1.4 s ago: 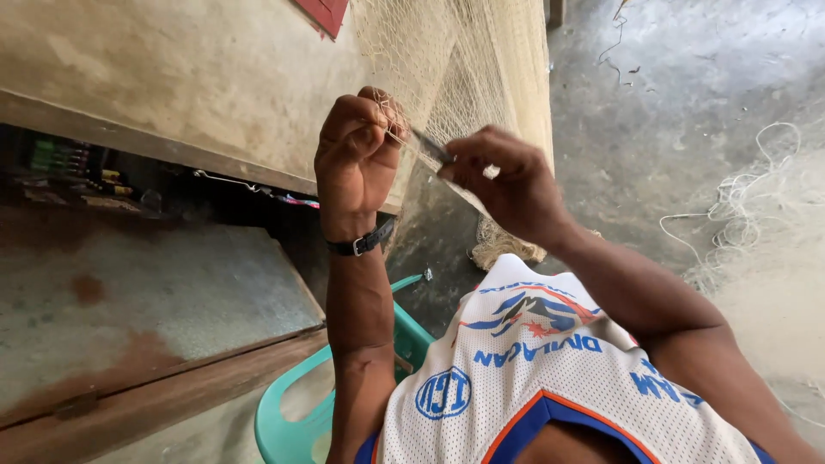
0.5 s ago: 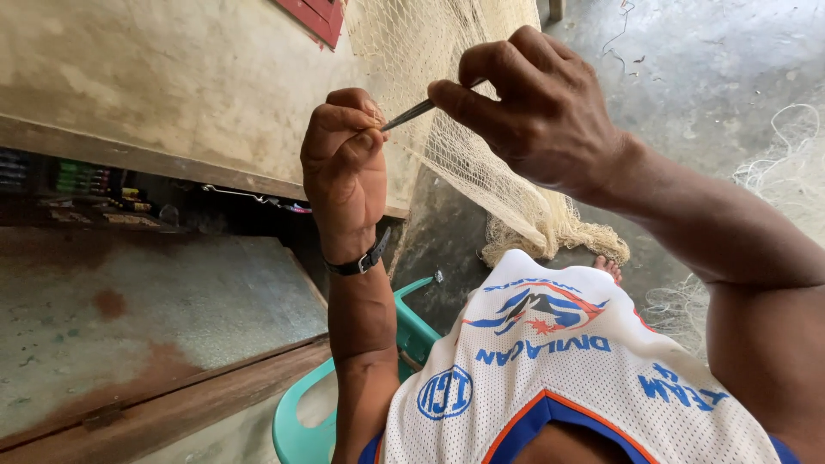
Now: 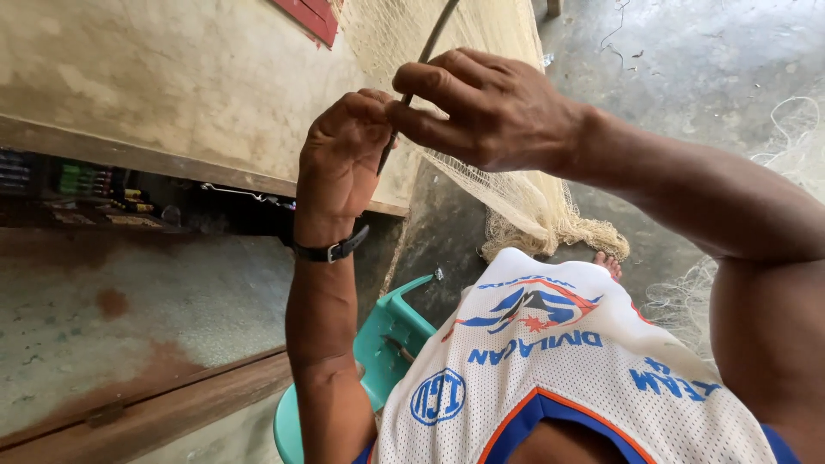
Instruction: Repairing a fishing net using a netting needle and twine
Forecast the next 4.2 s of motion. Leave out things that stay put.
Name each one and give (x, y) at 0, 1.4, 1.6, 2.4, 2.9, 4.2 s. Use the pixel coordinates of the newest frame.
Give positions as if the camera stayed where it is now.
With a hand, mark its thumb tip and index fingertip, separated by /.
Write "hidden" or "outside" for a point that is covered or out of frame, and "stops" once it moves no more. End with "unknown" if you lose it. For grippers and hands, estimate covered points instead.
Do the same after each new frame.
dark netting needle: (412, 85) (468, 176) (452, 174) (478, 156) (455, 182) (415, 181)
cream fishing net: (490, 178) (495, 90) (495, 87) (479, 80) (488, 89) (450, 96)
thin twine: hidden (441, 154) (422, 151) (440, 165) (427, 167) hidden
left hand: (383, 130)/(383, 117) (406, 134)/(407, 124) (402, 144)/(403, 134) (408, 154)/(409, 144) (410, 162)/(409, 153) (378, 204)/(371, 196)
right hand: (405, 106)/(391, 101) (472, 192)/(465, 170) (459, 183)/(458, 163) (480, 167)/(490, 139) (457, 187)/(469, 170) (423, 183)/(419, 179)

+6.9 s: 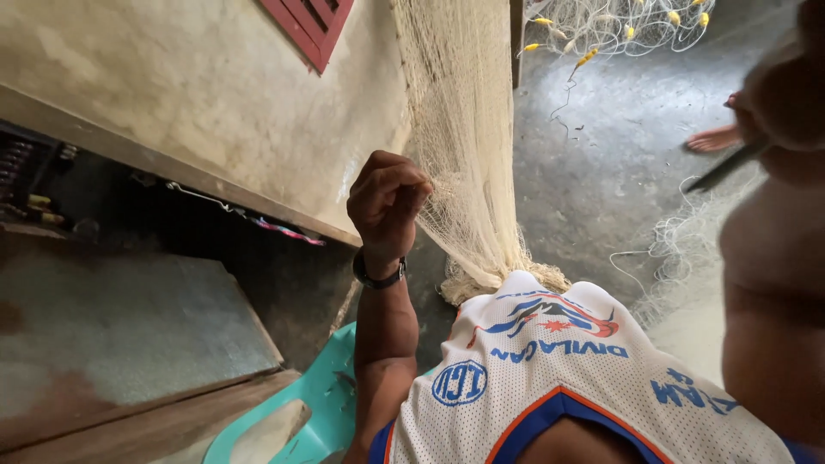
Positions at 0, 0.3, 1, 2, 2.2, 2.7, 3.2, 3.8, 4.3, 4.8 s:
dark netting needle: (741, 157) (688, 156) (455, 152) (427, 191) (465, 197) (489, 211) (511, 147) (591, 178) (665, 207) (701, 186)
cream fishing net: (467, 142) (478, 130) (463, 117) (473, 101) (496, 105) (512, 105) (512, 125) (502, 147) (493, 160) (490, 160)
thin twine: hidden (394, 174) (398, 137) hidden hidden hidden hidden hidden hidden hidden
left hand: (426, 185)/(422, 181) (436, 148)/(434, 152) (389, 159)/(382, 160) (421, 182)/(420, 174) (455, 195)/(450, 193) (491, 196)/(488, 190) (478, 136)/(478, 131) (455, 130)/(454, 121) (448, 130)/(452, 130) (440, 128)/(444, 129)
right hand: (739, 134)/(686, 124) (420, 325)/(356, 292) (459, 155)/(454, 145) (444, 183)/(439, 176) (462, 229)/(445, 192) (468, 250)/(464, 241) (719, 52)/(597, 152) (550, 209)/(539, 192) (773, 110)/(728, 108) (790, 128)/(817, 145)

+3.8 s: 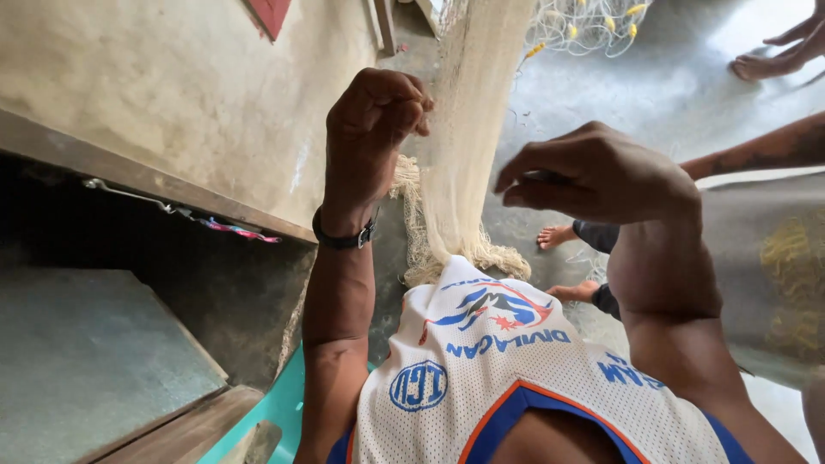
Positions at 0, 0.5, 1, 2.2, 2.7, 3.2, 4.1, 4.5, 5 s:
dark netting needle: (563, 160) (633, 188) (662, 167) (660, 242) (430, 314) (400, 313) hidden hidden (447, 109)
cream fishing net: (467, 129) (458, 143) (454, 142) (464, 134) (493, 118) (461, 115) (459, 126) (460, 115) (438, 98)
thin twine: hidden hidden hidden hidden (421, 179) (393, 149) (377, 239) (382, 183) (388, 117)
left hand: (416, 110)/(414, 100) (408, 110)/(412, 110) (399, 107)/(402, 109) (445, 130)/(434, 125) (479, 107)/(460, 89) (413, 86)/(409, 83) (384, 117)/(392, 116) (395, 120)/(400, 111) (362, 126)/(363, 108)
right hand: (516, 194)/(504, 177) (734, 87)/(694, 85) (749, 106)/(766, 123) (686, 139)/(744, 196) (426, 320)/(388, 278) (406, 314)/(366, 285) (417, 338)/(369, 311) (400, 354)/(356, 332) (448, 121)/(455, 102)

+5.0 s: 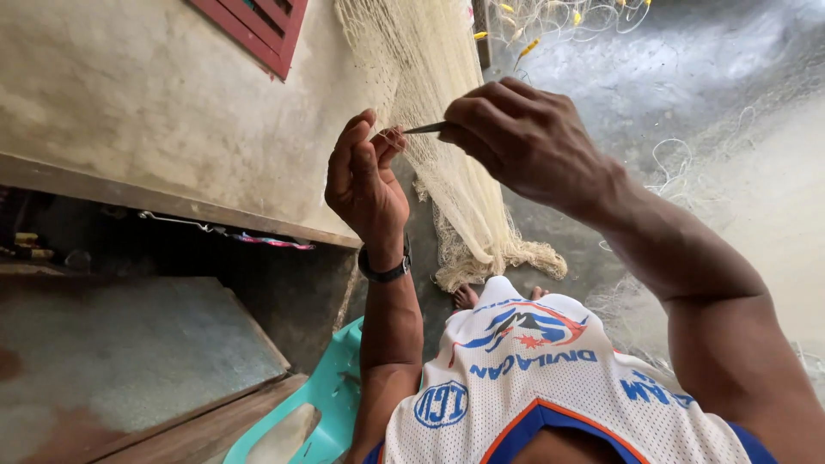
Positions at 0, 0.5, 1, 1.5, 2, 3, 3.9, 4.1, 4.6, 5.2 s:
dark netting needle: (441, 126) (408, 137) (386, 163) (362, 171) (548, 72) (404, 213) (405, 279) (406, 294) (279, 383) (283, 437)
cream fishing net: (438, 110) (434, 90) (417, 43) (423, 77) (427, 137) (429, 102) (439, 151) (443, 135) (451, 150) (450, 145)
thin twine: (387, 138) hidden hidden hidden hidden hidden hidden (361, 198) (294, 278) (287, 295)
left hand: (365, 147)/(364, 129) (367, 148)/(373, 127) (359, 156)/(366, 148) (368, 147)/(368, 126) (361, 151)/(359, 133) (430, 138)/(401, 129) (396, 147)/(395, 144) (398, 143)/(393, 138) (402, 163)/(388, 152) (353, 155)/(342, 154)
right hand: (443, 137)/(448, 118) (417, 130)/(417, 122) (390, 173)/(370, 167) (373, 171)/(354, 154) (511, 112)/(511, 98) (360, 262)/(327, 251) unknown

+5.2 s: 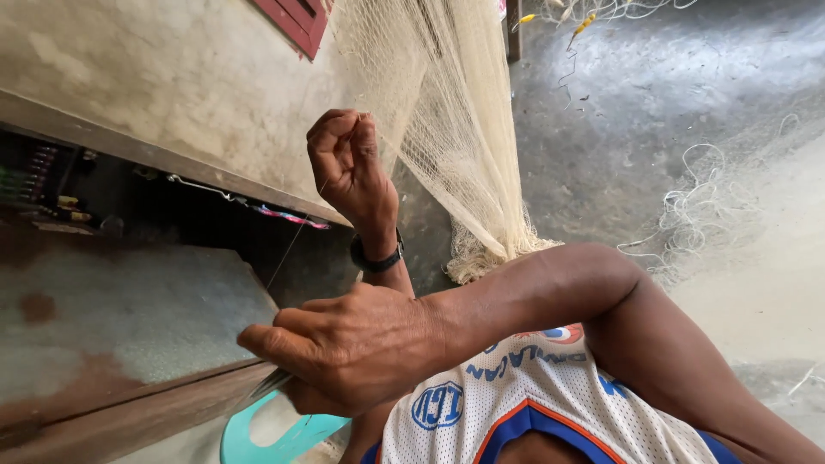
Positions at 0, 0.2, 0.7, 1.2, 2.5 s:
dark netting needle: (273, 380) (253, 411) (326, 248) (381, 126) (560, 132)
cream fishing net: (458, 122) (453, 128) (437, 141) (414, 144) (448, 122)
left hand: (363, 127)/(353, 124) (360, 136)/(339, 132) (312, 167)/(300, 173) (333, 153)/(320, 153) (356, 138)/(358, 133)
right hand: (293, 378)/(249, 336) (269, 396)/(249, 373) (413, 294)/(365, 274) (392, 137)/(385, 119) (572, 133)/(556, 118)

